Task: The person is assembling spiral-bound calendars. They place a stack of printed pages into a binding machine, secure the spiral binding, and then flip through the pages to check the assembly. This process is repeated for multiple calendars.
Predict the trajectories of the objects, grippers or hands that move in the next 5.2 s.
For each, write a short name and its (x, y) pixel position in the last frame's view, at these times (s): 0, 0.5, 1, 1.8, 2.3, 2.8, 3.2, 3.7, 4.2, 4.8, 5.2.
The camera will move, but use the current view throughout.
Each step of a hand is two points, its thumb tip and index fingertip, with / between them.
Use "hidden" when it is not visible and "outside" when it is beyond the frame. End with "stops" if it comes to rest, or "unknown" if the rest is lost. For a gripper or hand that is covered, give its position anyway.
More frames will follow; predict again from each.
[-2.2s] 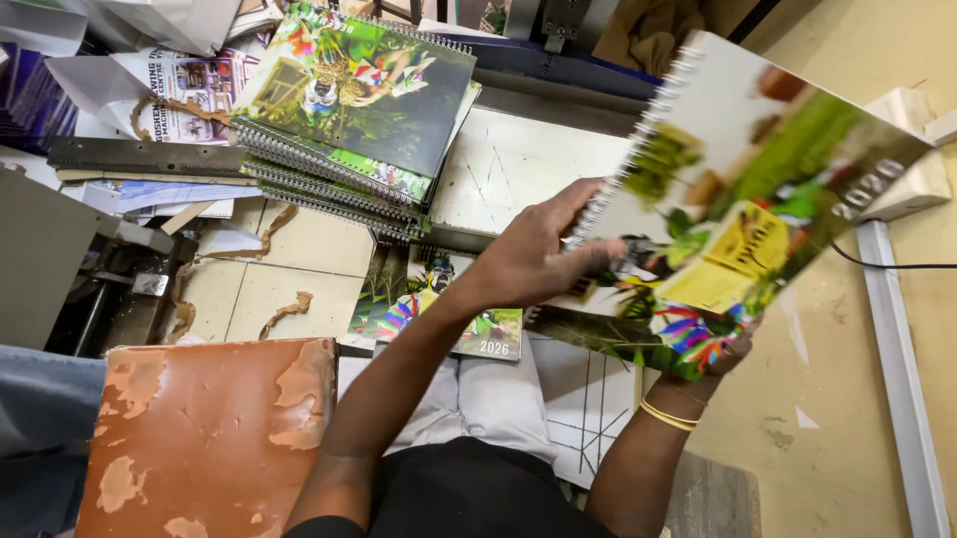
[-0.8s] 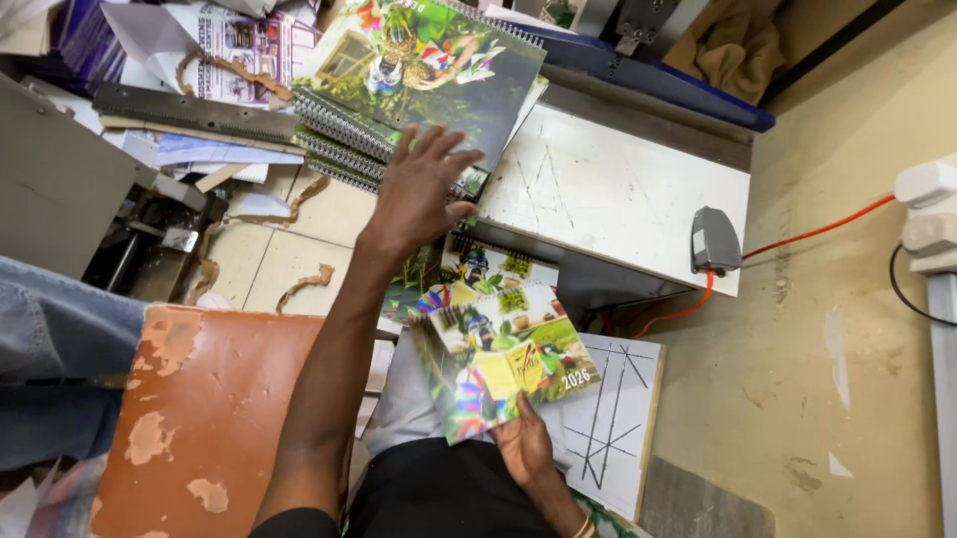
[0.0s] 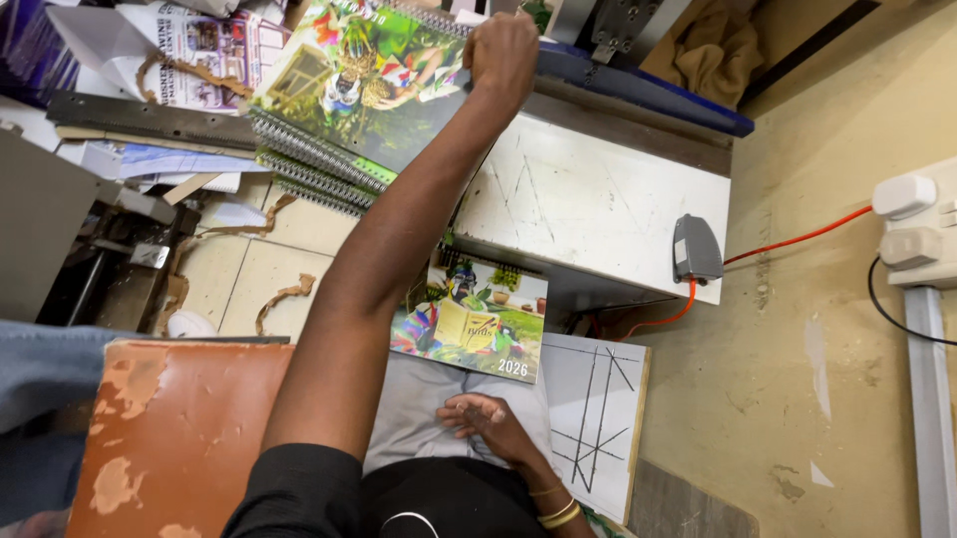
spiral-bound 2026 calendar: (374, 82) (517, 38) (641, 203) (609, 191) (573, 144) (572, 136) (571, 140) (571, 138) (571, 130) (569, 139) (573, 139)
left hand: (500, 46)/(500, 23) (557, 14)/(585, 15) (607, 173)/(616, 157) (600, 109)/(607, 107) (546, 137)/(555, 129) (551, 112)/(548, 84) (556, 107)/(542, 79) (536, 137)/(544, 105) (539, 197)/(550, 174) stops
right hand: (465, 407)/(447, 406) (644, 276)/(708, 213) (654, 188)/(660, 179) (646, 130)/(646, 128) (603, 113)/(594, 118) (581, 110)/(591, 90) (570, 115)/(599, 96) (568, 115)/(594, 97) (554, 168)/(567, 141) (577, 242)/(580, 230) (689, 208)/(703, 204)

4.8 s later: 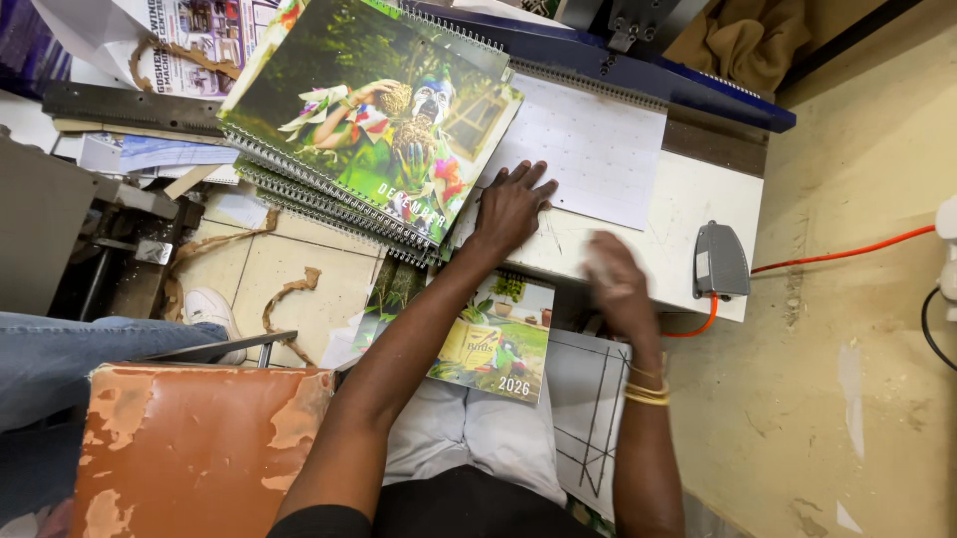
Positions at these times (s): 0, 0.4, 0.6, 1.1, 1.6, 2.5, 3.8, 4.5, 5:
spiral-bound 2026 calendar: (576, 149) (579, 148) (576, 146) (578, 146) (657, 196) (572, 153) (574, 151) (700, 247) (553, 270)
left hand: (547, 204)/(555, 186) (543, 206)/(554, 188) (544, 206)/(553, 189) (546, 203)/(553, 186) (525, 228)/(531, 220) (538, 197)/(544, 194) (536, 197)/(540, 193) (605, 374)/(611, 333) (588, 362)/(578, 306)
right hand: (582, 263)/(587, 249) (711, 222)/(727, 214) (716, 229)/(741, 213) (595, 255)/(580, 237) (676, 235)/(676, 240) (565, 214)/(550, 183) (673, 222)/(712, 196) (703, 318)/(717, 303) (621, 313)/(598, 297)

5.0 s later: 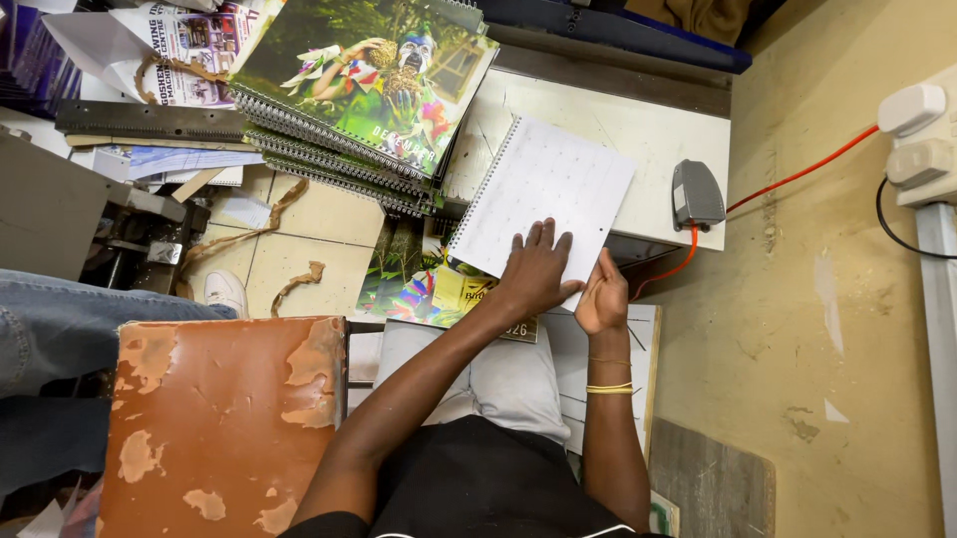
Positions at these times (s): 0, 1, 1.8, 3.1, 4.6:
spiral-bound 2026 calendar: (544, 209) (532, 204) (700, 240) (471, 280) (489, 288)
spiral-bound 2026 calendar: (366, 72) (366, 72) (366, 72) (370, 76) (588, 152)
left hand: (583, 284)/(569, 235) (572, 255)/(561, 241) (577, 361)/(589, 326) (411, 177)/(424, 159) (574, 58)/(576, 65)
right hand: (612, 245)/(589, 236) (608, 236)/(568, 222) (628, 320)/(632, 302) (451, 316)/(448, 298) (655, 76)/(648, 80)

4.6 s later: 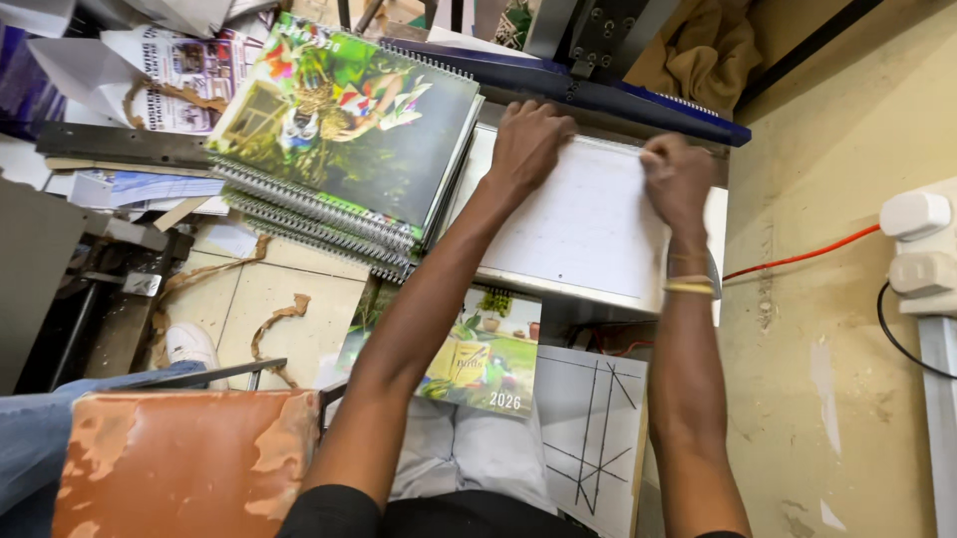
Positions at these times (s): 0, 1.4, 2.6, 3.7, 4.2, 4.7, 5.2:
spiral-bound 2026 calendar: (580, 217) (546, 165) (541, 169) (545, 170) (545, 171) (546, 165) (668, 166)
left hand: (567, 132)/(569, 138) (520, 150)/(518, 114) (522, 221)/(527, 199) (508, 223)/(527, 205) (505, 225)/(525, 207) (511, 216)/(521, 201) (503, 281)/(510, 270)
right hand: (649, 151)/(642, 154) (543, 125)/(555, 106) (543, 238)/(550, 204) (695, 229)/(701, 231) (708, 237)/(705, 235) (560, 212)/(543, 204) (692, 241)/(713, 233)

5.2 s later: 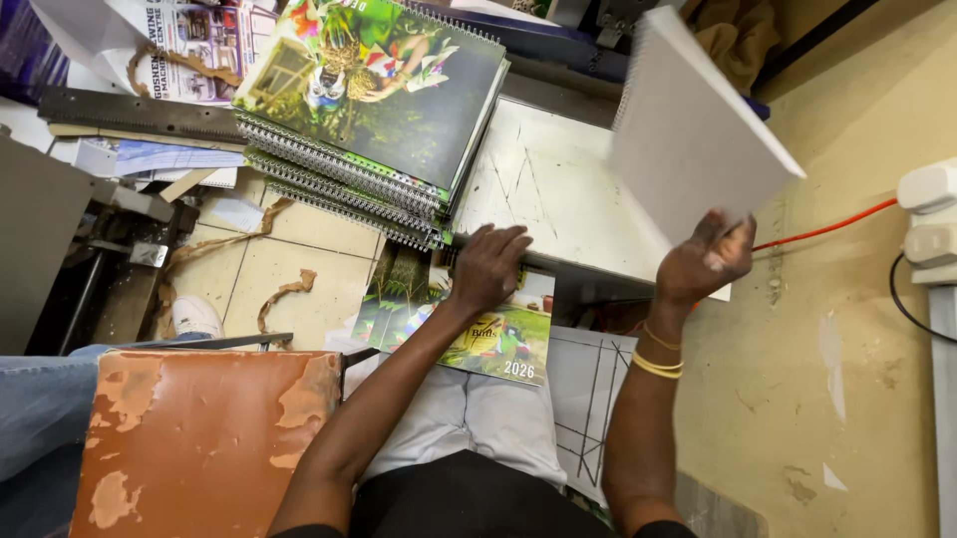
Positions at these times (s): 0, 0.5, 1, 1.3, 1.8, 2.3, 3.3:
spiral-bound 2026 calendar: (695, 134) (568, 135) (571, 135) (567, 137) (571, 138) (570, 141) (553, 252)
left hand: (523, 248)/(531, 237) (532, 237)/(543, 234) (520, 174)/(523, 173) (522, 177)/(526, 174) (521, 177)/(527, 175) (523, 177)/(527, 174) (564, 347)/(589, 302)
right hand: (711, 213)/(733, 205) (548, 187)/(532, 163) (547, 184)/(533, 161) (560, 192)/(554, 179) (692, 200)/(710, 193) (685, 199)/(714, 181) (604, 298)/(594, 288)

